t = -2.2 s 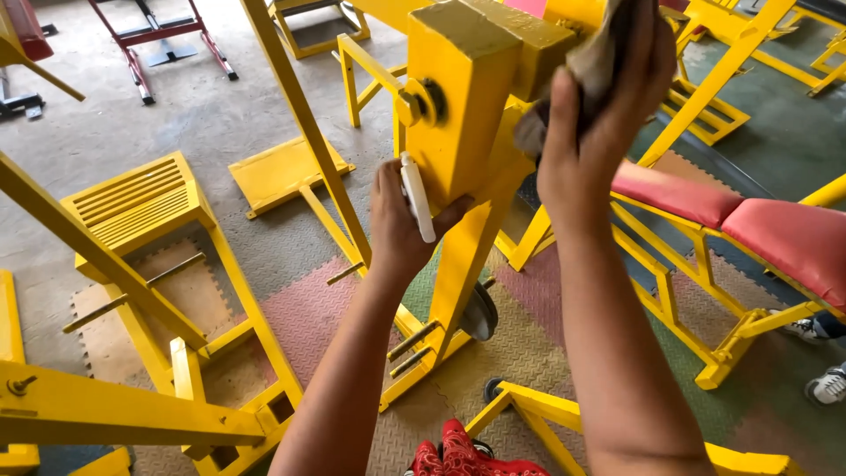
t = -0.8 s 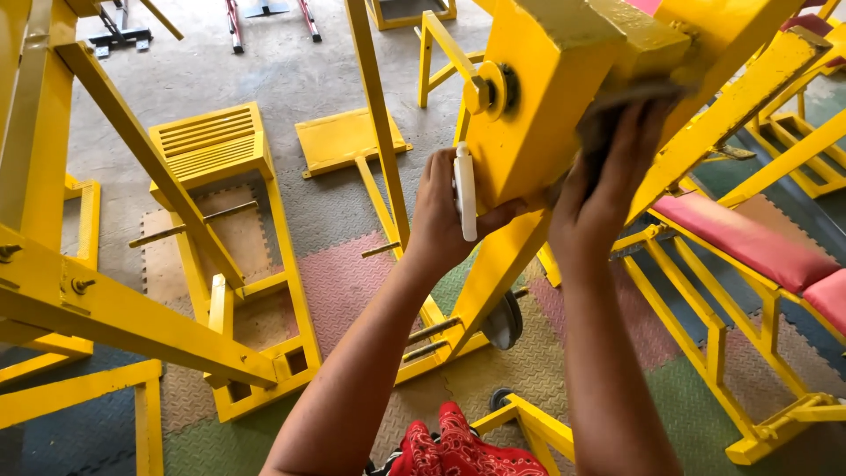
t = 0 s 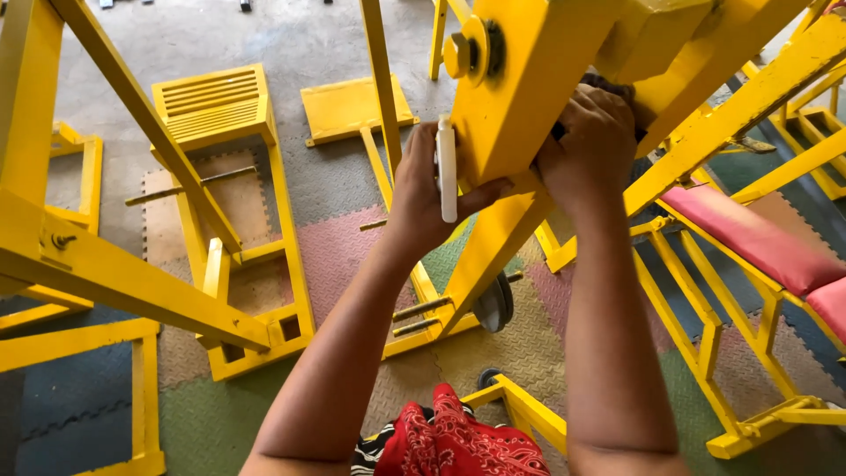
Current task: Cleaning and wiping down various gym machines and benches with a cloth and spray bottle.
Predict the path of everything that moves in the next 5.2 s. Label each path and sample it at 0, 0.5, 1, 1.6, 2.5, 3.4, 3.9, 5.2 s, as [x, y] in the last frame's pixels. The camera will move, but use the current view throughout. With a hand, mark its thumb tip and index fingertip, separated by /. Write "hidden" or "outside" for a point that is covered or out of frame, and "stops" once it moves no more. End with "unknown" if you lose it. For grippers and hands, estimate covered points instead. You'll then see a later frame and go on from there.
yellow spray bottle with white trigger head: [447, 178] [448, 189] [441, 221] [410, 345] [352, 321] [338, 298] [346, 289] [329, 336]
dark gray cleaning cloth: [601, 106] [575, 157] [506, 263] [482, 306] [408, 286] [437, 304] [425, 313] [347, 336]
left hand: [506, 191]/[455, 131] [506, 185]/[455, 132] [485, 211]/[445, 154] [438, 330]/[426, 307] [364, 312]/[360, 294] [346, 306]/[356, 286] [351, 296]/[362, 277] [328, 351]/[355, 338]
right hand: [530, 116]/[537, 103] [529, 190]/[553, 146] [485, 271]/[481, 258] [471, 308]/[472, 282] [409, 273]/[400, 264] [423, 307]/[428, 299] [408, 321]/[415, 310] [357, 336]/[357, 325]

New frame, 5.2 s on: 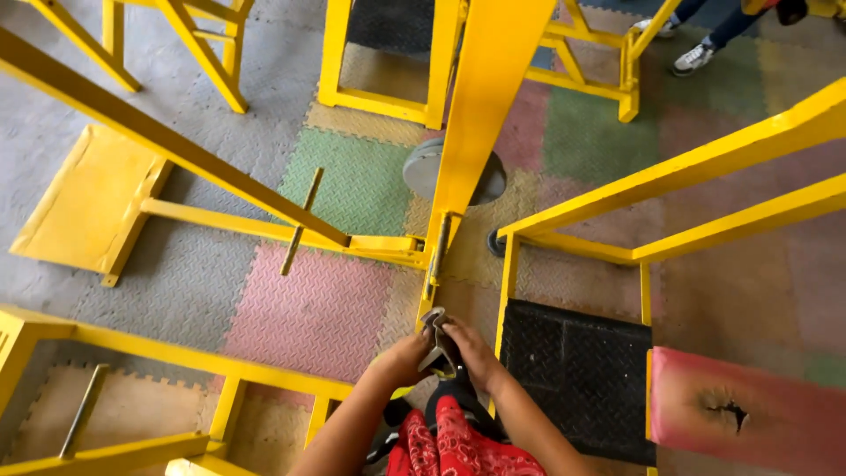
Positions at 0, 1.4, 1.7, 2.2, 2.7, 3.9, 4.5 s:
yellow spray bottle with white trigger head: [418, 362] [398, 351] [398, 336] [395, 329] [390, 323] [354, 400] [310, 374]
dark gray cleaning cloth: [440, 338] [451, 254] [453, 259] [451, 281] [451, 282] [360, 360] [307, 340]
left hand: [435, 371]/[436, 335] [411, 346]/[398, 326] [415, 331]/[402, 310] [409, 327]/[396, 306] [404, 319]/[391, 302] [369, 395]/[350, 382] [322, 373]/[296, 355]
right hand: [448, 327]/[432, 323] [439, 239]/[452, 238] [456, 227]/[448, 244] [455, 260]/[457, 263] [440, 272]/[455, 271] [362, 349]/[355, 352] [308, 315]/[297, 332]

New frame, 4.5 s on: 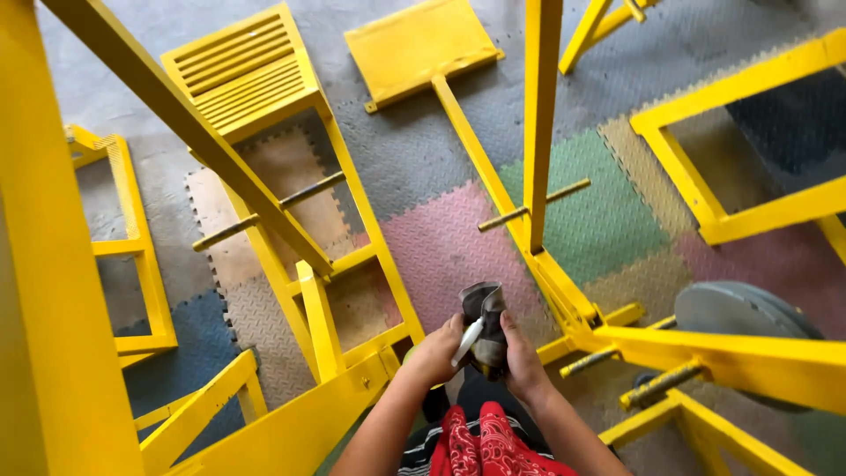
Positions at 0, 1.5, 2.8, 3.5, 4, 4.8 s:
yellow spray bottle with white trigger head: [457, 348] [505, 138] outside [480, 109] [492, 170] [476, 152]
dark gray cleaning cloth: [485, 327] [573, 139] outside [544, 99] [535, 184] [524, 168]
left hand: [466, 357]/[461, 323] [523, 132]/[525, 94] outside [500, 111]/[493, 91] [508, 174]/[504, 158] [494, 157]/[489, 137]
right hand: [508, 313]/[482, 311] [596, 129]/[568, 130] outside [524, 96]/[556, 81] [550, 171]/[553, 171] [542, 162]/[536, 148]

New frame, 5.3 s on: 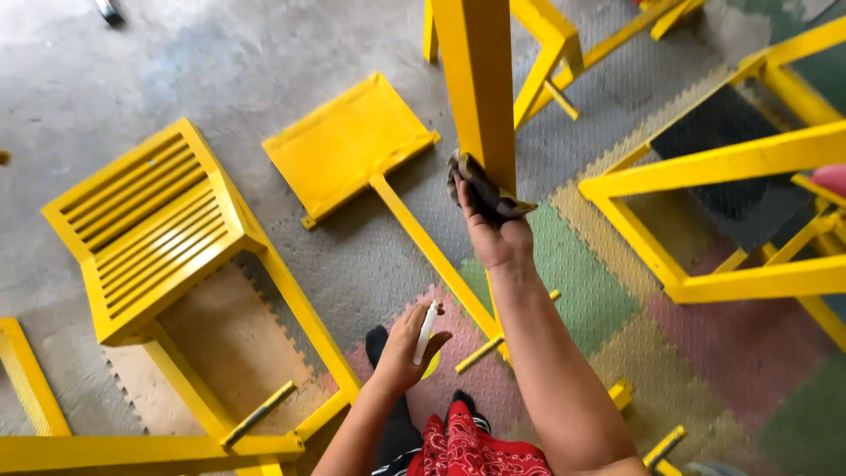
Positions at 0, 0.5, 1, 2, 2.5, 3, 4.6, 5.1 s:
yellow spray bottle with white trigger head: [424, 344] [385, 249] [433, 133] [460, 195] [719, 356] hidden hidden [804, 410]
dark gray cleaning cloth: [484, 192] [433, 29] hidden hidden hidden hidden hidden hidden
left hand: [448, 338]/[437, 308] [416, 237]/[404, 209] [476, 119]/[453, 78] [494, 167]/[490, 121] [821, 319]/outside unknown
right hand: [507, 188]/[492, 165] outside unknown

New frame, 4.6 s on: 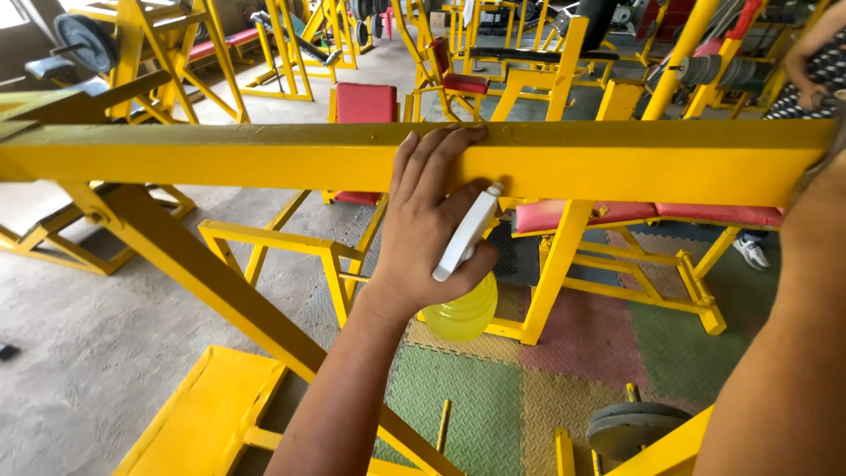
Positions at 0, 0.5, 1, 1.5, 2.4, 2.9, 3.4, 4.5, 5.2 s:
yellow spray bottle with white trigger head: [461, 278] [383, 333] [231, 354] [163, 384] outside outside outside outside outside
dark gray cleaning cloth: [833, 148] [527, 152] [276, 154] [171, 146] [121, 136] [103, 128] [31, 118] outside outside
left hand: [487, 253]/[490, 195] [400, 310]/[400, 273] [249, 335]/[250, 302] [176, 361]/[181, 327] outside outside outside outside outside
right hand: [812, 145]/[794, 131] [496, 147]/[504, 144] [242, 146]/[252, 142] [87, 134]/[132, 133] [29, 122]/[74, 137] outside/[33, 138] outside outside outside

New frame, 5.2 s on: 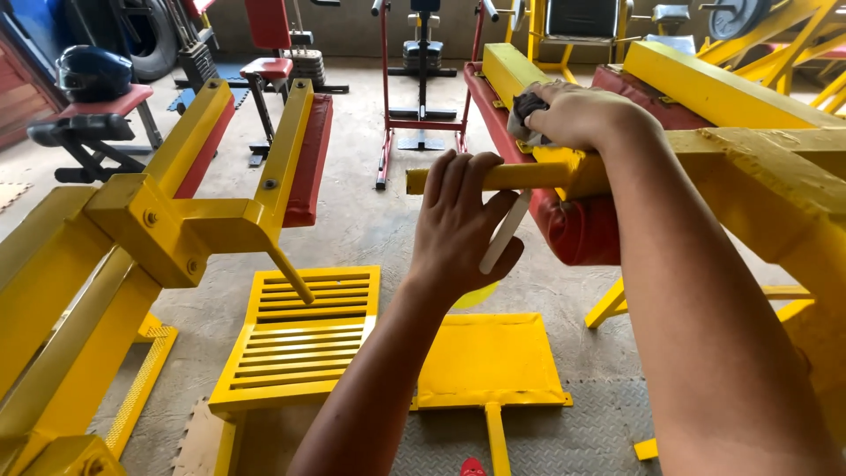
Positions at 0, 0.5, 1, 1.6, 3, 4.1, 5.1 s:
yellow spray bottle with white trigger head: [486, 262] [448, 272] [448, 281] [464, 268] [438, 342] [409, 446] [213, 253]
dark gray cleaning cloth: [531, 116] [555, 142] [661, 141] [752, 137] [511, 286] [432, 393] [256, 207]
left hand: [510, 232]/[514, 189] [470, 236]/[463, 202] [475, 240]/[469, 206] [485, 231]/[485, 184] [462, 316]/[459, 287] [425, 423]/[420, 405] [210, 225]/[198, 218]
right hand: [525, 118]/[535, 81] [526, 139]/[545, 116] [623, 127]/[668, 110] [681, 104]/[713, 132] [503, 303]/[492, 263] [433, 359]/[421, 376] [245, 182]/[247, 201]

